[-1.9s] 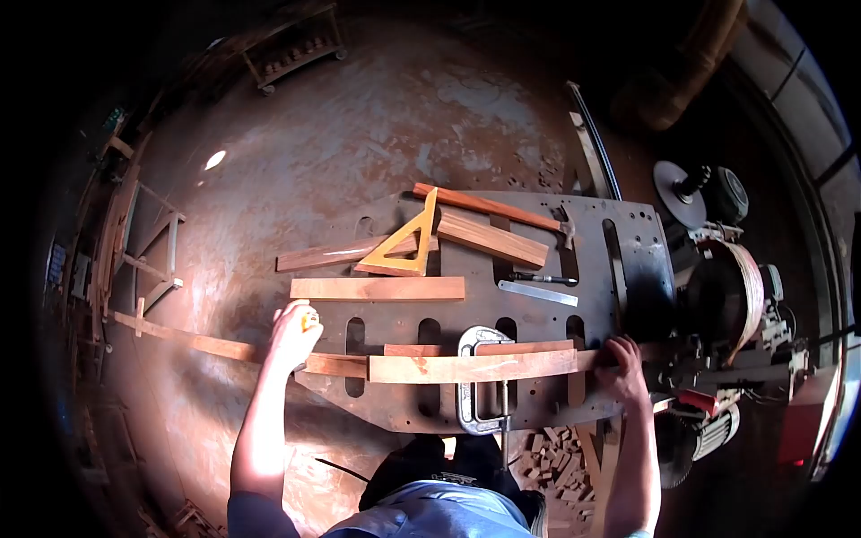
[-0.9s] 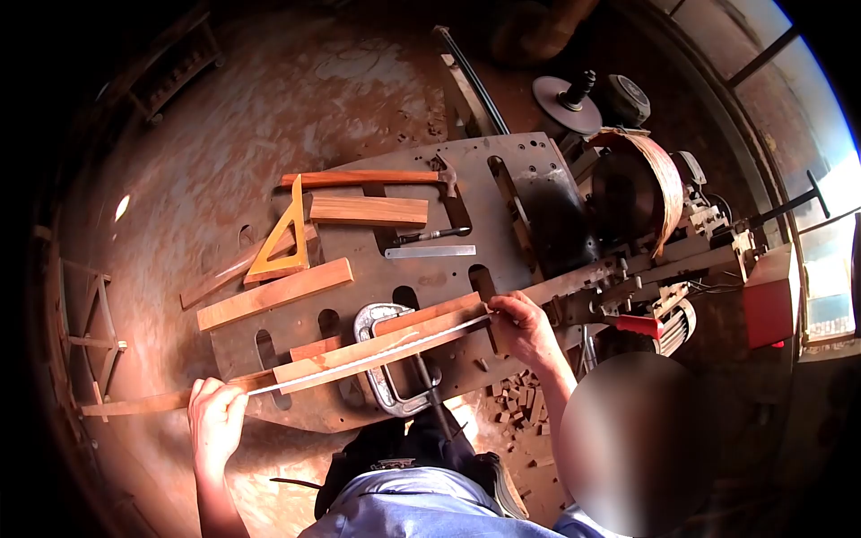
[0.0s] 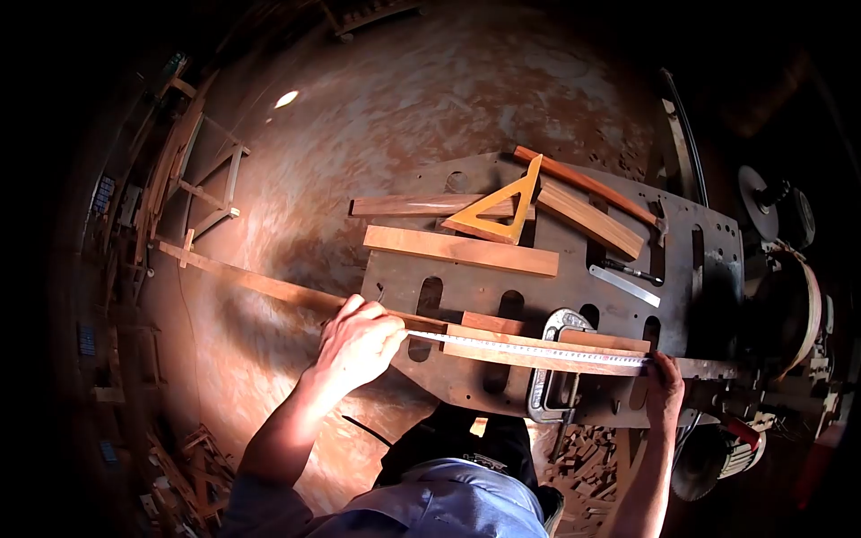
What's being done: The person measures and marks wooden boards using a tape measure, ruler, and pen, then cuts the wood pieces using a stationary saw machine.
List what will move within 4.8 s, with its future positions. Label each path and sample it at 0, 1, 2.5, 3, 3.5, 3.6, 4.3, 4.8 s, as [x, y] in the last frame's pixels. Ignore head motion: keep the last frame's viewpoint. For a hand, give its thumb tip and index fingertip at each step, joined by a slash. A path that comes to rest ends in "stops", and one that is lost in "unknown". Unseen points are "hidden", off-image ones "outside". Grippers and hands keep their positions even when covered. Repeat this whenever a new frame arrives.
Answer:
yellow tape measure: [390, 334] [390, 330] [383, 272] stops
reddish wooden board: [545, 354] [545, 354] [561, 379] [601, 327] [504, 286] [506, 292] [535, 338] [534, 348]
wooden board with tenon ends: [433, 206] [433, 206] [429, 205] [399, 194] [453, 267] [464, 277] [483, 321] [480, 337]
left hand: [399, 334]/[395, 330] [398, 332]/[394, 329] [405, 208]/[406, 187] [379, 222]/[376, 207] [467, 334]/[438, 304] [479, 350]/[449, 312] [503, 415]/[466, 368] [500, 427]/[464, 381]
right hand: [650, 368]/[653, 353] [659, 371]/[660, 365] [516, 375]/[512, 365] [539, 350]/[547, 330] [489, 326]/[488, 314] [490, 333]/[491, 320] [535, 362]/[541, 309] [526, 385]/[534, 329]

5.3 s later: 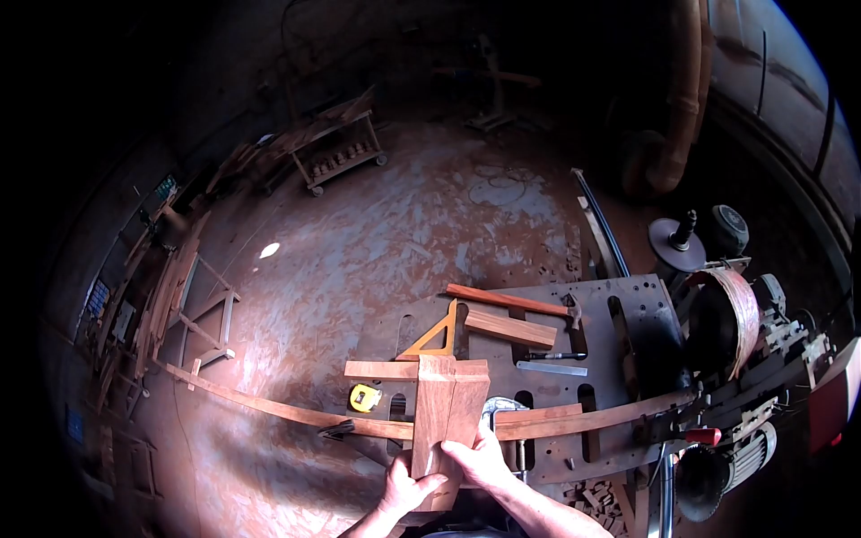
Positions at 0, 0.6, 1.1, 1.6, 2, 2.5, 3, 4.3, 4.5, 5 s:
reddish wooden board: [461, 428] [453, 413] [450, 411] [455, 411] [461, 409] [467, 406] [545, 400] [622, 453] [641, 452] [642, 444]
wooden board with tenon ends: [430, 428] [427, 408] [426, 412] [432, 412] [439, 411] [445, 406] [384, 321] [392, 329] stops
claw hammer with wooden handle: [514, 301] [514, 301] [514, 301] [514, 301] [514, 301] [514, 301] [514, 301] [530, 277] [422, 384] [381, 472]
left hand: [445, 476]/[423, 454] [443, 416]/[436, 411] [446, 402]/[437, 403] [451, 401]/[443, 402] [457, 398]/[444, 400] [462, 402]/[439, 399] [378, 340]/[372, 319] [516, 298]/[511, 279] [438, 390]/[429, 381] [394, 467]/[389, 468]
right hand: [441, 444]/[446, 415] [442, 364]/[438, 373] [446, 361]/[438, 369] [452, 361]/[444, 368] [460, 360]/[449, 366] [465, 360]/[456, 364] [568, 364]/[558, 369] [643, 437]/[637, 435] stops

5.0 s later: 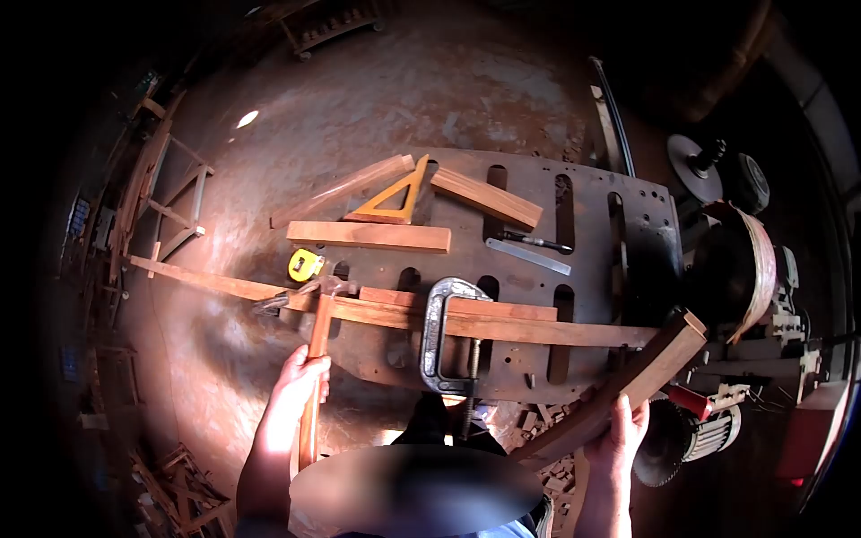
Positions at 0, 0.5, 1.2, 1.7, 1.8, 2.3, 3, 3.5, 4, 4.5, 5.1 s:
reddish wooden board: [619, 397] [624, 403] [636, 392] [597, 405] [586, 401] [580, 374] [577, 294] [641, 335] [633, 342] [647, 338] [645, 325]
claw hammer with wooden handle: [316, 363] [310, 362] [306, 317] [469, 165] [487, 164] [523, 176] stops
slotted metal sliding saw table: [478, 262] [478, 262] [478, 262] [478, 262] [478, 262] [478, 262] [478, 262] [478, 262] [478, 262] [478, 262] [509, 287]
left hand: [327, 358]/[322, 359] [322, 353]/[317, 353] [323, 326]/[312, 314] [493, 176]/[500, 158] [512, 178]/[521, 163] [557, 190]/[565, 171] [524, 320]/[529, 274] [621, 351]/[625, 321] [620, 339]/[613, 328] [607, 366]/[622, 324] [601, 356]/[624, 315]
right hand: [621, 398]/[621, 382] [624, 406]/[619, 390] [626, 401]/[625, 389] [647, 404]/[618, 384] [634, 394]/[606, 377] [638, 381]/[600, 346] [569, 335]/[592, 327] [607, 393]/[629, 376] [611, 385]/[640, 361] [626, 358]/[640, 342] [638, 341]/[652, 325]

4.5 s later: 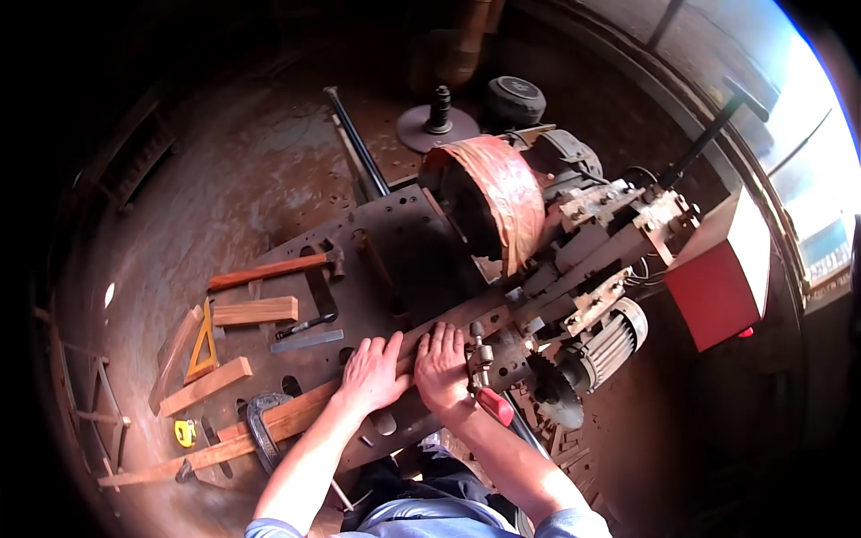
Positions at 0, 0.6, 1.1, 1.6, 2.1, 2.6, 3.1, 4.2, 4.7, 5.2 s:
reddish wooden board: [433, 327] [423, 317] [400, 276] [369, 228] [349, 182] [330, 157] [265, 117] [281, 279] [392, 333] [441, 368]
slotted metal sliding saw table: [309, 363] [314, 352] [295, 321] [277, 269] [270, 219] [260, 189] [270, 183] [296, 261] [310, 360] [310, 360]
left hand: [407, 376]/[395, 334] [399, 369]/[393, 324] [375, 329]/[367, 286] [343, 270]/[339, 233] [322, 217]/[322, 186] [316, 166]/[316, 165] [265, 116]/[267, 120] [255, 308]/[246, 286] [380, 360]/[364, 337] [428, 373]/[419, 373]
right hand: [426, 356]/[432, 332] [422, 337]/[430, 313] [397, 300]/[406, 278] [366, 244]/[372, 227] [340, 199]/[348, 185] [321, 171]/[329, 157] [308, 182]/[310, 163] [351, 266]/[355, 255] [403, 364]/[409, 346] [436, 392]/[445, 370]

